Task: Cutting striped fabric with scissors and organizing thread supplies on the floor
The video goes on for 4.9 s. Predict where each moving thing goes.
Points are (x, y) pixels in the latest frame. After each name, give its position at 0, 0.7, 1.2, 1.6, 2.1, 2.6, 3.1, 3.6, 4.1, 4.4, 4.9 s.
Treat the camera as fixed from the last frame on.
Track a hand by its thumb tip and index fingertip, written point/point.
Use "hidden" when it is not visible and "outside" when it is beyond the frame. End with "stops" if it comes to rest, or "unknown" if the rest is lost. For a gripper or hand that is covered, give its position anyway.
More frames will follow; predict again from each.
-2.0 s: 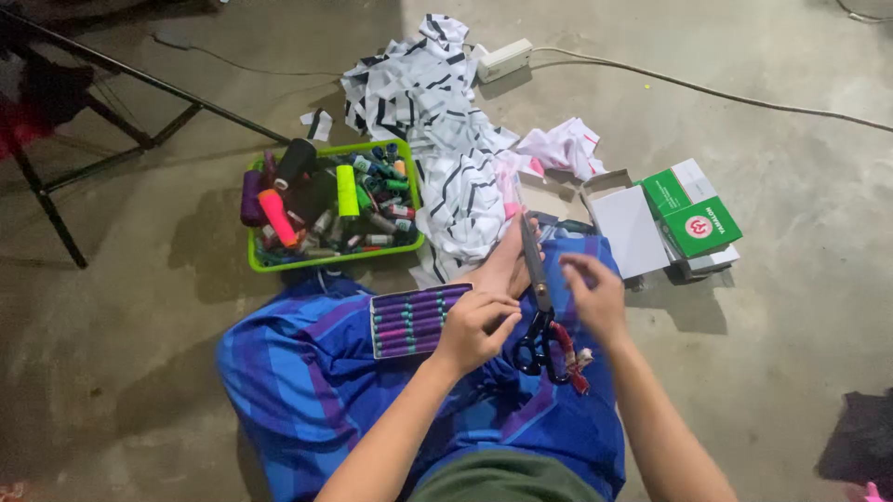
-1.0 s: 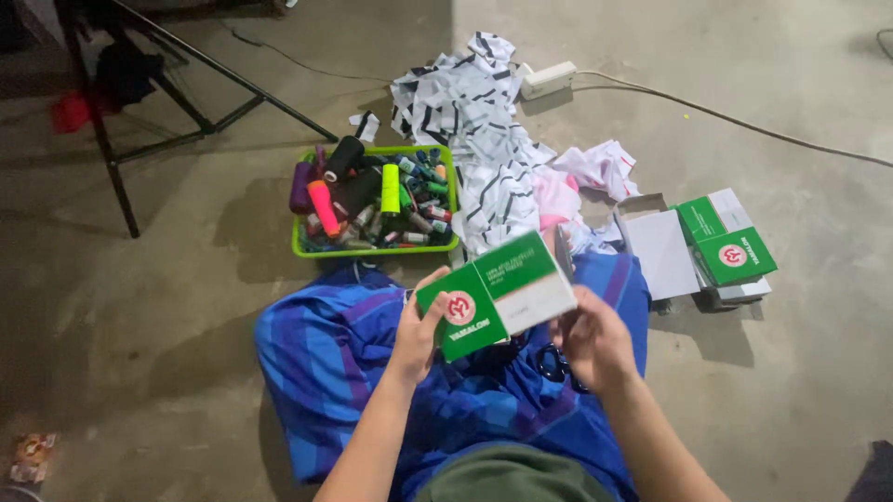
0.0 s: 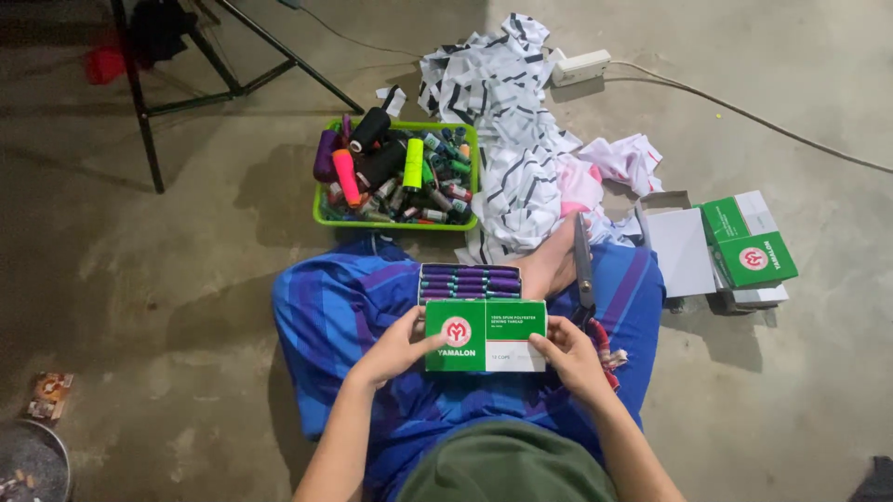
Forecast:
green and white thread box lid: (484, 336) (474, 303) (474, 308) (473, 299) stops
box tray of purple thread spools: (470, 289) (470, 289) (470, 289) (470, 267) hidden hidden hidden hidden hidden hidden hidden
left hand: (459, 339)/(449, 313) (429, 307)/(420, 282) (435, 317)/(426, 295) (432, 309)/(423, 277) (428, 293)/(421, 261) (418, 252)/(425, 237) (437, 263)/(449, 216) (448, 282)/(446, 260) (433, 281)/(421, 267) (431, 278)/(421, 261) (433, 279)/(421, 269)
right hand: (525, 338)/(528, 322) (511, 314)/(521, 295) (511, 310)/(521, 279) (506, 304)/(518, 271) (507, 292)/(522, 255) (501, 292)/(518, 257) (496, 295)/(511, 262) (501, 293)/(517, 262) (504, 289)/(518, 262) (509, 285)/(518, 263) (508, 282)/(516, 265)

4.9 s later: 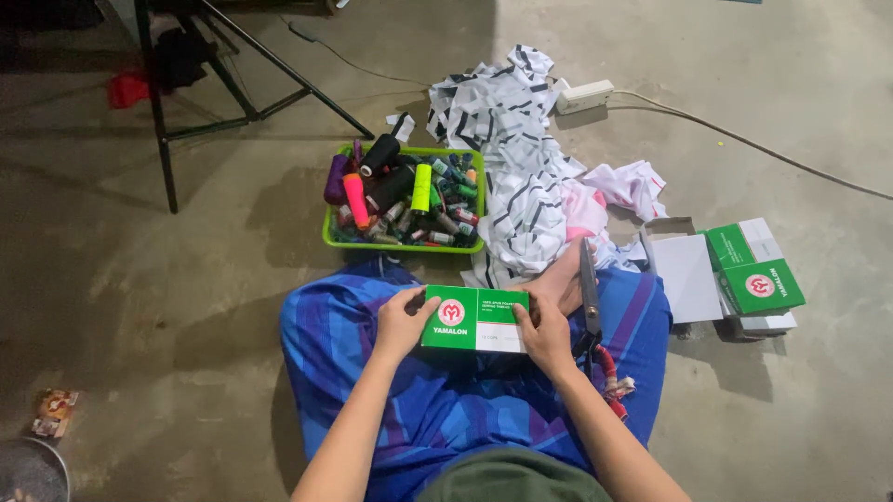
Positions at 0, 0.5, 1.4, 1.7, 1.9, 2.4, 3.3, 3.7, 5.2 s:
green and white thread box lid: (474, 319) (475, 320) (474, 326) (483, 323) (490, 321) (494, 313) (588, 288) (575, 299) (280, 249)
left hand: (440, 301)/(427, 291) (436, 300)/(426, 284) (437, 297)/(439, 295) (441, 303)/(451, 300) (453, 318)/(462, 324) (443, 313)/(456, 315) (462, 321)/(467, 315) (466, 324)/(467, 315) (250, 269)/(234, 287)
right hand: (514, 305)/(522, 288) (510, 307)/(519, 287) (517, 304)/(523, 296) (535, 305)/(524, 309) (549, 308)/(540, 305) (532, 343)/(523, 337) (628, 330)/(619, 323) (613, 338)/(612, 329) (311, 250)/(316, 223)

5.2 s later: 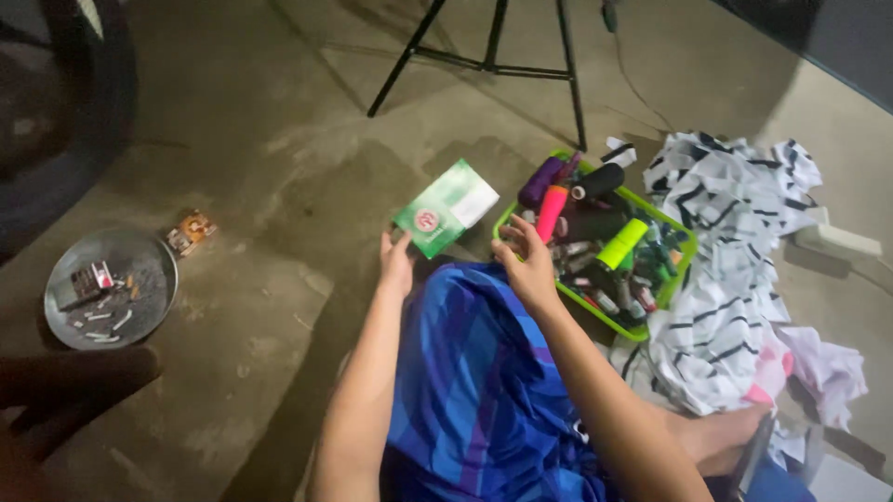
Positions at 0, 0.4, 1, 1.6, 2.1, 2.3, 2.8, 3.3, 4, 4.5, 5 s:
white fabric piece with black stripes: (709, 342) (709, 342) (709, 342) (709, 342) (709, 342) (709, 342) (709, 342) (709, 342) (709, 342) (727, 414) (693, 429)
left hand: (418, 217)/(387, 219) (427, 238)/(412, 231) (431, 241)/(414, 236) (432, 231)/(414, 224) (431, 234)/(415, 226) (432, 233)/(408, 222) (489, 263)/(485, 258) (537, 290)/(518, 290) (694, 403)/(696, 396) outside (656, 436)/(642, 409)
right hand: (494, 243)/(510, 217) (468, 247)/(478, 232) (469, 252)/(474, 240) (470, 251)/(474, 241) (472, 252)/(475, 241) (474, 255)/(476, 243) (528, 289)/(528, 272) (537, 299)/(538, 306) outside outside/(757, 495) (705, 498)/(755, 492)

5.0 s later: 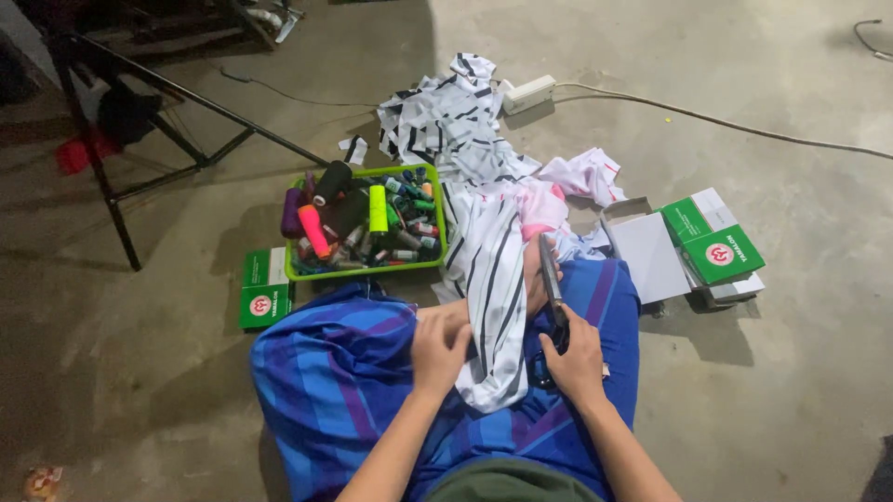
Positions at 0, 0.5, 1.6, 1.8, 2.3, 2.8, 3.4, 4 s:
white fabric piece with black stripes: (491, 300) (486, 315) (464, 329) (472, 322) (467, 327) (470, 309) (503, 353) (505, 373)
left hand: (471, 326)/(455, 316) (470, 320)/(475, 324) (390, 317)/(397, 315) (444, 358)/(436, 330) (382, 271)/(380, 247) (350, 274)/(356, 273) (414, 415)/(414, 412) (441, 321)/(440, 319)
right hand: (542, 337)/(563, 304) (542, 335)/(562, 306) (546, 343)/(542, 340) (556, 337)/(550, 341) (540, 360)/(545, 329) (585, 324)/(583, 300) (621, 316)/(609, 301) (607, 408)/(581, 385)

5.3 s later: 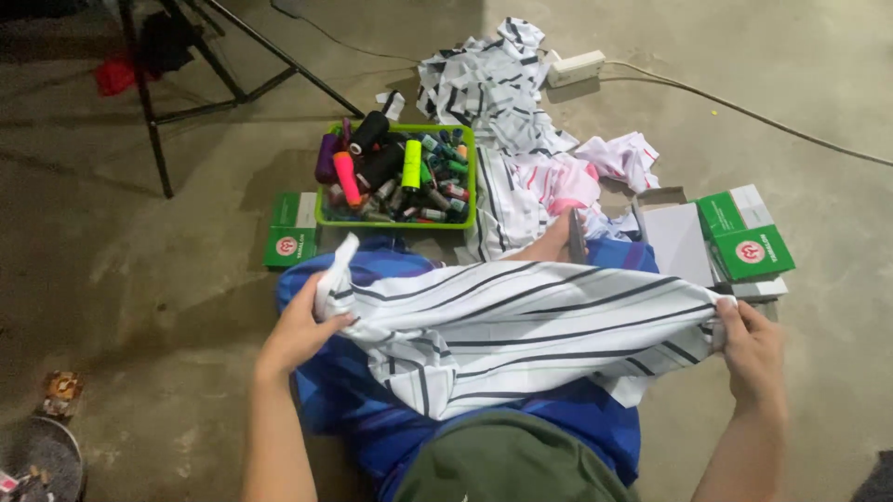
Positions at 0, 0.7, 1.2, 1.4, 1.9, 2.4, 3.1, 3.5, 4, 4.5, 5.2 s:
white fabric piece with black stripes: (516, 332) (544, 289) (525, 305) (537, 276) (526, 283) (542, 294) (526, 306) (519, 242) (515, 218) (504, 217) (493, 261)
left hand: (354, 315)/(343, 272) (351, 232)/(348, 246) (377, 305)/(384, 289) (381, 246)/(390, 233) (338, 289)/(319, 260) (423, 361)/(429, 363) (444, 275)/(446, 270) (459, 290)/(447, 257) (401, 195)/(368, 152) (496, 290)/(499, 292) (518, 342)/(512, 347)
right hand: (722, 299)/(712, 319) (804, 264)/(788, 261) (691, 295)/(680, 288) (760, 219)/(764, 208) (682, 296)/(683, 280) (711, 318)/(708, 288) (683, 285)/(681, 294) (653, 258)/(678, 227) (582, 282)/(593, 248) (589, 253)/(585, 246) (579, 295)/(575, 285)

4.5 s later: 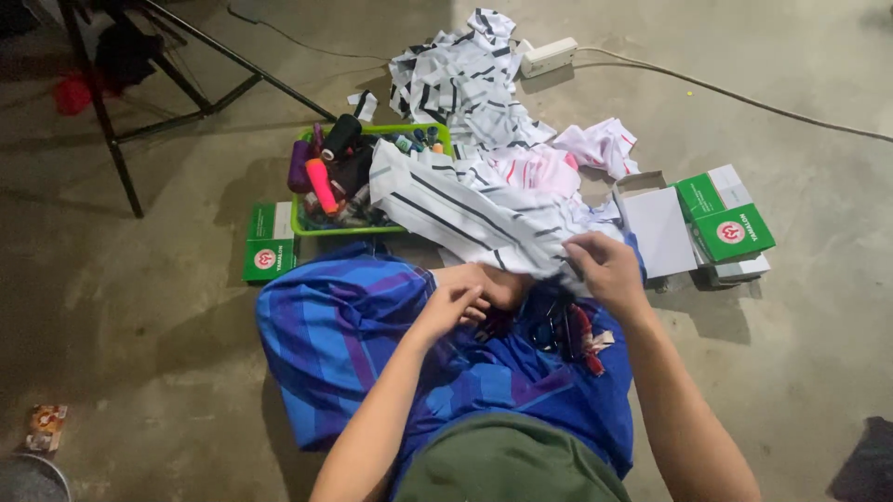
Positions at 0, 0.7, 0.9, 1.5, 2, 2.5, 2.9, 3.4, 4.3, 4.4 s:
white fabric piece with black stripes: (481, 216) (473, 262) (478, 255) (462, 250) (484, 268) (481, 278) (481, 280) (475, 278) (514, 292) (514, 249)
left hand: (481, 289)/(484, 290) (505, 341)/(499, 347) (457, 296)/(465, 281) (484, 302)/(463, 263) (471, 291)/(462, 259) (463, 326)/(468, 316) (457, 315)/(459, 323) (414, 241)/(448, 239) (422, 222)/(405, 237) (385, 203)/(388, 233)
right hand: (569, 247)/(564, 240) (560, 292)/(555, 282) (565, 287)/(561, 276) (497, 359)/(510, 268) (535, 378)/(512, 340) (549, 345)/(544, 326) (555, 325)/(561, 276) (500, 328)/(494, 314) (580, 296)/(583, 274) (637, 267)/(630, 236)

